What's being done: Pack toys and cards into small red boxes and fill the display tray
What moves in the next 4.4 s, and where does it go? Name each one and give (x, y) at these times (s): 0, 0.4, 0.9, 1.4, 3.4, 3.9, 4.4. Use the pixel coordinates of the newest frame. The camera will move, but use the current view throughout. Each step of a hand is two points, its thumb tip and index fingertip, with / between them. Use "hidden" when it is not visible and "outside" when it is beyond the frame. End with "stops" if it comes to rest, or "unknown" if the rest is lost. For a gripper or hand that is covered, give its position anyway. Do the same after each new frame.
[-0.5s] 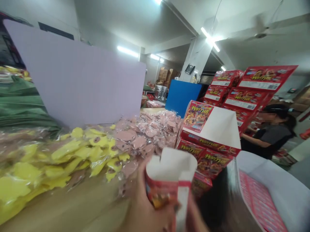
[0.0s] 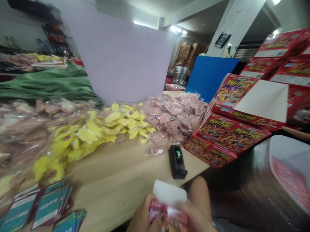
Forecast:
small red printed box: (168, 216) outside outside (140, 177) (113, 189) stops
left hand: (163, 215)/(159, 206) outside/(143, 196) outside/(153, 213) (137, 187)/(142, 174) (69, 184)/(76, 177) unknown
right hand: (177, 191)/(162, 189) (157, 226)/(147, 209) outside/(158, 205) (182, 165)/(181, 169) (87, 154)/(92, 155) unknown

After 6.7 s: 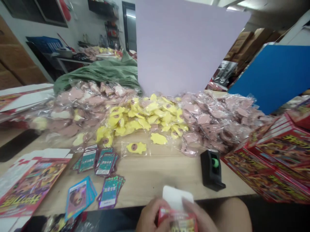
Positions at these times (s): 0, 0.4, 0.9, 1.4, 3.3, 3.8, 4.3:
small red printed box: (177, 216) outside outside outside (184, 161) (267, 143) outside
small red printed box: (28, 185) (28, 185) (28, 185) (28, 185) hidden hidden outside
right hand: (188, 196)/(171, 194) outside/(180, 226) outside outside (182, 157)/(189, 156) (298, 151)/outside unknown

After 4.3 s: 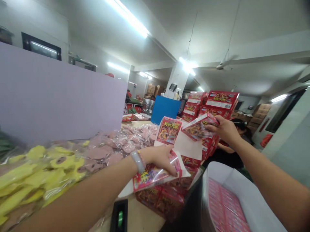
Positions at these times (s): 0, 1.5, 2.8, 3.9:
small red printed box: (200, 127) (184, 140) stops
small red printed box: (157, 173) hidden hidden outside
right hand: (205, 125)/(210, 123) outside unknown

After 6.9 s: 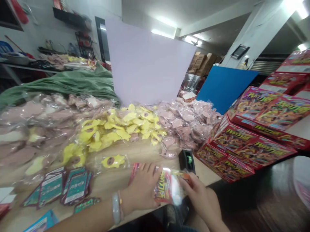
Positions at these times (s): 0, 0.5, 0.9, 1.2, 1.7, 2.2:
small red printed box: (155, 184) (188, 228) outside outside outside outside
left hand: (162, 202)/(164, 167) (172, 220)/(170, 187) unknown
right hand: (179, 178)/(181, 181) (188, 210)/(181, 204) outside/(184, 215) outside/(174, 222) outside outside

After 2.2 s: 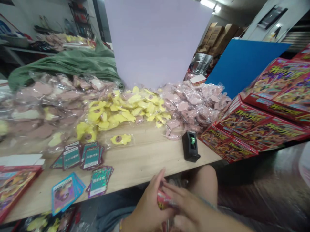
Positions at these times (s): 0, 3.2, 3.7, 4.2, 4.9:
small red printed box: (167, 206) outside stops
small red printed box: (14, 187) (229, 125) (184, 179) (182, 198) (187, 208)
left hand: (170, 213)/(164, 172) (279, 117)/(268, 84) (191, 178)/(178, 151) (177, 187)/(180, 179) (174, 201)/(173, 177)
right hand: (173, 227)/(161, 197) outside (225, 178)/(202, 168) (198, 176)/(183, 176) (187, 187)/(174, 181)

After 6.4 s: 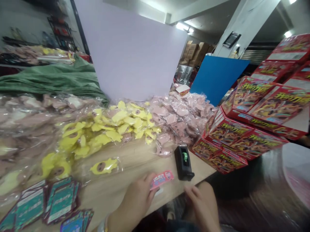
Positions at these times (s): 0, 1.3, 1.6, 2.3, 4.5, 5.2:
small red printed box: (160, 180) (154, 182) (154, 182) (154, 182) outside outside
small bunch of trading cards: hidden (49, 204) (37, 209) (100, 167) hidden hidden
right hand: (180, 184)/(182, 192) (54, 220)/(54, 216) (52, 217)/(47, 212) unknown

